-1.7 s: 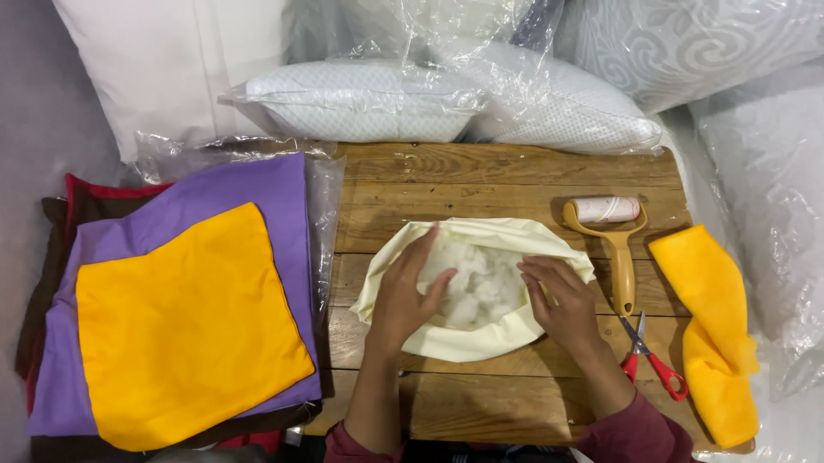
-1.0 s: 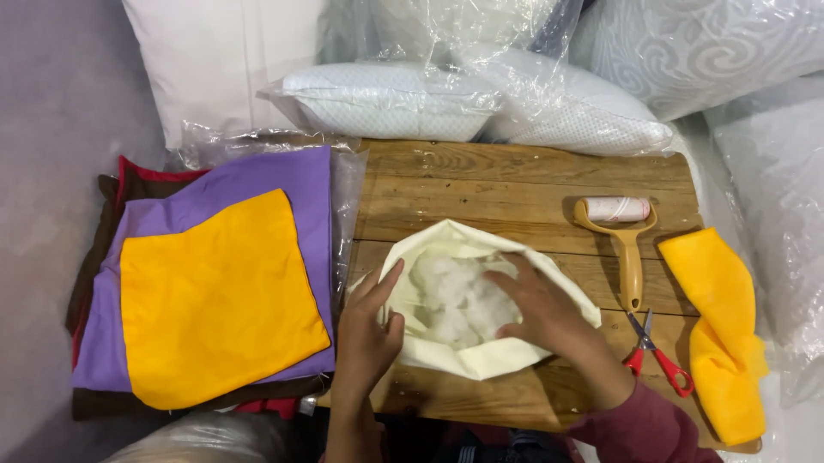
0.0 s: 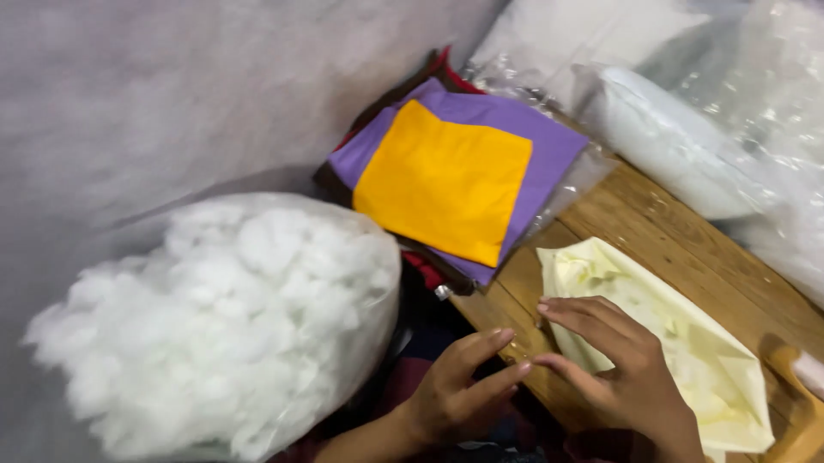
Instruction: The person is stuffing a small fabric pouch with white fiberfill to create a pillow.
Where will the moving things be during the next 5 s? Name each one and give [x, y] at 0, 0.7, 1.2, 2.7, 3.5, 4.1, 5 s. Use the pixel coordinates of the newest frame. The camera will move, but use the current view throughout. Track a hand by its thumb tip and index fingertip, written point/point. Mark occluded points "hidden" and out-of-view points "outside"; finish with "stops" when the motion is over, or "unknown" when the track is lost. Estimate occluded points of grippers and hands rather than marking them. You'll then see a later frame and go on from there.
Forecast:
cream fabric pouch: [650, 341] [650, 341] [650, 341] [650, 341] [650, 341] [650, 341] [699, 347]
clear plastic bag of fiberfill: [225, 328] [225, 328] [253, 311] [401, 241] stops
clump of white fiberfill: hidden hidden [272, 339] [679, 325] [601, 282] [646, 306] [627, 271]
left hand: [513, 387]/[524, 367] [270, 418]/[26, 401] [247, 324]/[189, 292] [693, 334]/[708, 317] [619, 279]/[634, 266] [645, 309]/[678, 290] [646, 289]/[663, 265]
right hand: [533, 359]/[540, 309] [221, 400]/[141, 339] [285, 340]/[268, 353] [619, 344]/[700, 326] [572, 324]/[586, 310] [646, 332]/[685, 320] [593, 334]/[596, 334]

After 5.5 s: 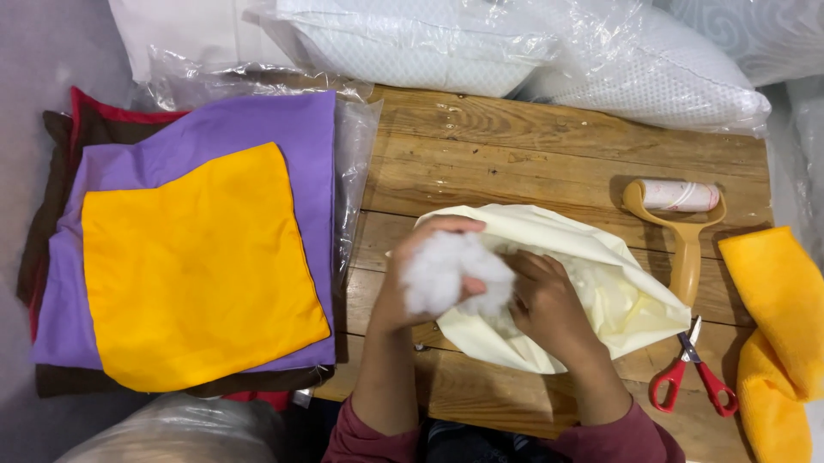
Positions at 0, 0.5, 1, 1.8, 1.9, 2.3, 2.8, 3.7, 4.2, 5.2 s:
cream fabric pouch: [547, 286] [547, 286] [547, 286] [547, 286] [547, 286] [547, 286] [511, 272] stops
clump of white fiberfill: [448, 273] [499, 271] [452, 273] [520, 286] [520, 284] [442, 251] [464, 254] [508, 270] [504, 276] hidden
left hand: [494, 288]/[476, 224] [503, 276]/[514, 247] [486, 284]/[485, 243] [497, 292]/[513, 255] [500, 284]/[507, 270] [475, 249]/[463, 258] [454, 267]/[466, 223] [492, 268]/[489, 270] [503, 285]/[515, 264] [488, 255]/[492, 241]
right hand: [507, 287]/[502, 267] [531, 279]/[532, 278] [465, 282]/[478, 282] [515, 294]/[521, 262] [526, 284]/[518, 272] [620, 259]/[636, 251] [579, 249]/[591, 236] [538, 270]/[530, 267] [521, 275]/[506, 280] [522, 279]/[519, 259]

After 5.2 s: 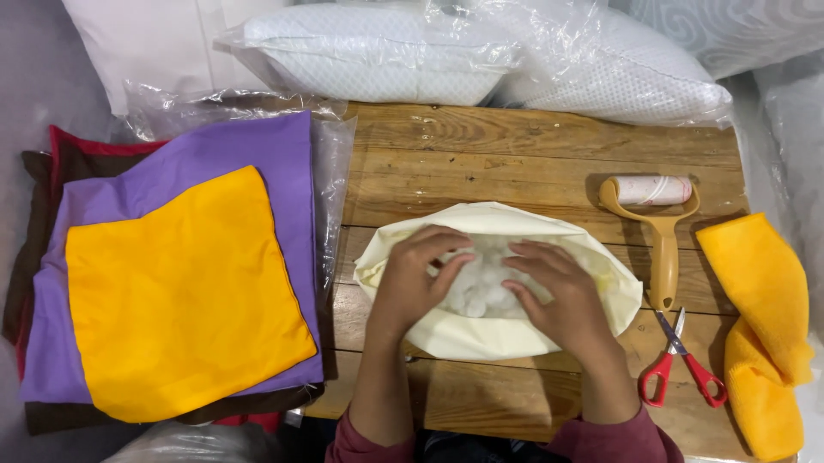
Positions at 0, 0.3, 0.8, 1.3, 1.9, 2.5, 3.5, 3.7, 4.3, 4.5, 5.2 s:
cream fabric pouch: [496, 280] [496, 280] [497, 279] [505, 281] [499, 269] [489, 266] [501, 277] [504, 279] [487, 274] stops
left hand: [471, 262]/[475, 248] [469, 289]/[474, 245] [390, 261]/[382, 242] [361, 258]/[379, 271] [400, 270]/[405, 207] [520, 286]/[513, 265] [454, 313]/[464, 238] [461, 266]/[470, 228] [476, 276]/[480, 253] [472, 250]/[477, 236] outside
right hand: [508, 284]/[503, 264] [506, 297]/[502, 251] [640, 280]/[652, 273] [673, 254]/[678, 279] [540, 288]/[534, 275] [618, 257]/[631, 243] [509, 316]/[511, 262] [513, 319]/[513, 251] [507, 290]/[511, 251] [523, 268]/[526, 244] [468, 311]/[464, 310]

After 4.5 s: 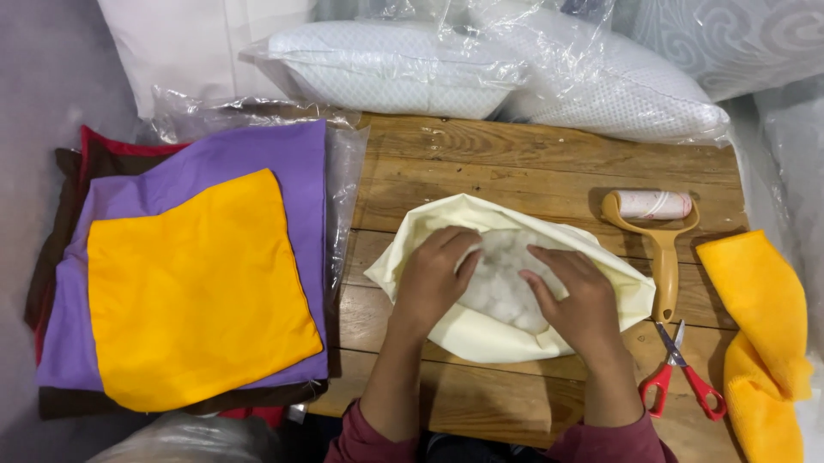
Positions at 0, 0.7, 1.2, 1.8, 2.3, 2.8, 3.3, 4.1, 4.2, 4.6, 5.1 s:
clear plastic bag of fiberfill: [187, 441] [187, 441] [187, 441] outside outside outside outside outside outside [143, 446] [143, 446]
clump of white fiberfill: hidden hidden hidden outside outside [276, 286] [627, 261] [572, 259] [574, 260] [549, 266] [490, 276]
left hand: [477, 255]/[481, 242] outside outside outside outside outside outside outside/[296, 462] outside outside/[340, 461] [450, 263]/[511, 210]
right hand: [525, 274]/[528, 251] [471, 310]/[467, 310] outside outside outside [268, 357]/[278, 345] [558, 297]/[581, 291] [556, 290]/[576, 280] [558, 289]/[578, 278] [557, 293]/[568, 290] [492, 303]/[507, 294]

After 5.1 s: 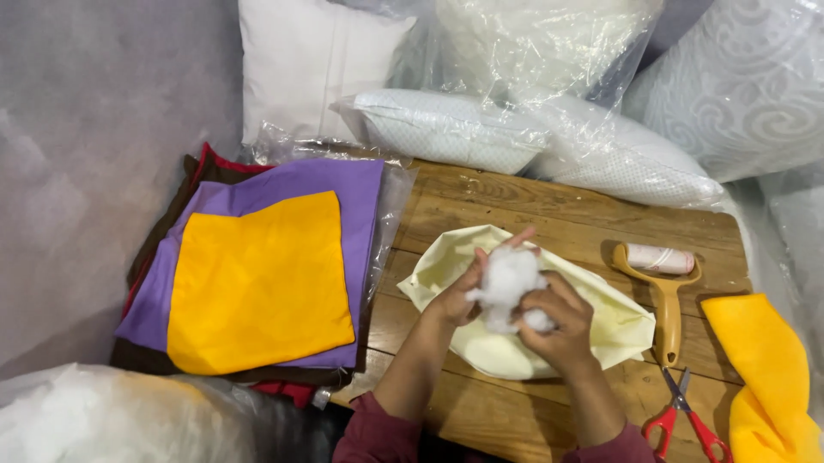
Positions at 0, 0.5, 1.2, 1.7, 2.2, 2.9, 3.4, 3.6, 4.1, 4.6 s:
clump of white fiberfill: [510, 286] [497, 279] [494, 270] [434, 256] [495, 278] [489, 274] [459, 262] [438, 258] [506, 277] [449, 259]
left hand: [479, 260]/[533, 235] [502, 285]/[524, 261] [509, 260]/[510, 266] [435, 238]/[419, 235] [490, 259]/[492, 259] [487, 254]/[488, 254] [458, 242]/[455, 232] [430, 248]/[445, 248] [521, 269]/[516, 263] [463, 251]/[455, 250]
right hand: [509, 313]/[523, 308] [509, 310]/[527, 287] [509, 287]/[499, 281] [618, 288]/[615, 276] [545, 291]/[541, 264] [543, 282]/[548, 269] [561, 285]/[562, 284] [553, 275]/[558, 272] [525, 292]/[525, 278] [570, 282]/[566, 280]

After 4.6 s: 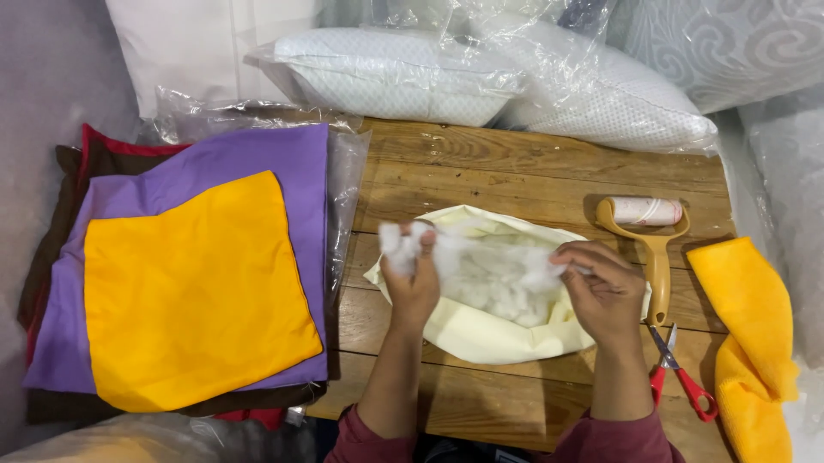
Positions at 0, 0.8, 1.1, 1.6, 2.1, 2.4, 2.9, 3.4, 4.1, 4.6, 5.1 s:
clump of white fiberfill: [418, 250] [468, 254] [444, 247] [499, 270] [406, 243] [493, 261] [487, 263] [476, 258] [478, 265] [462, 258] [508, 288]
left hand: [434, 238]/[424, 236] [467, 273]/[468, 238] [475, 260]/[450, 221] [502, 266]/[504, 260] [414, 236]/[426, 239] [497, 255]/[491, 250] [489, 255]/[493, 253] [473, 248]/[479, 254] [486, 254]/[480, 252] [470, 256]/[465, 236] [501, 275]/[506, 272]
right hand: [560, 262]/[556, 262] [566, 262]/[542, 253] [544, 281]/[535, 274] [519, 278]/[510, 267] [575, 249]/[555, 244] [516, 289]/[507, 278] [509, 279]/[506, 278] [508, 280]/[506, 266] [521, 279]/[518, 279] [513, 285]/[505, 268] [515, 284]/[506, 268]

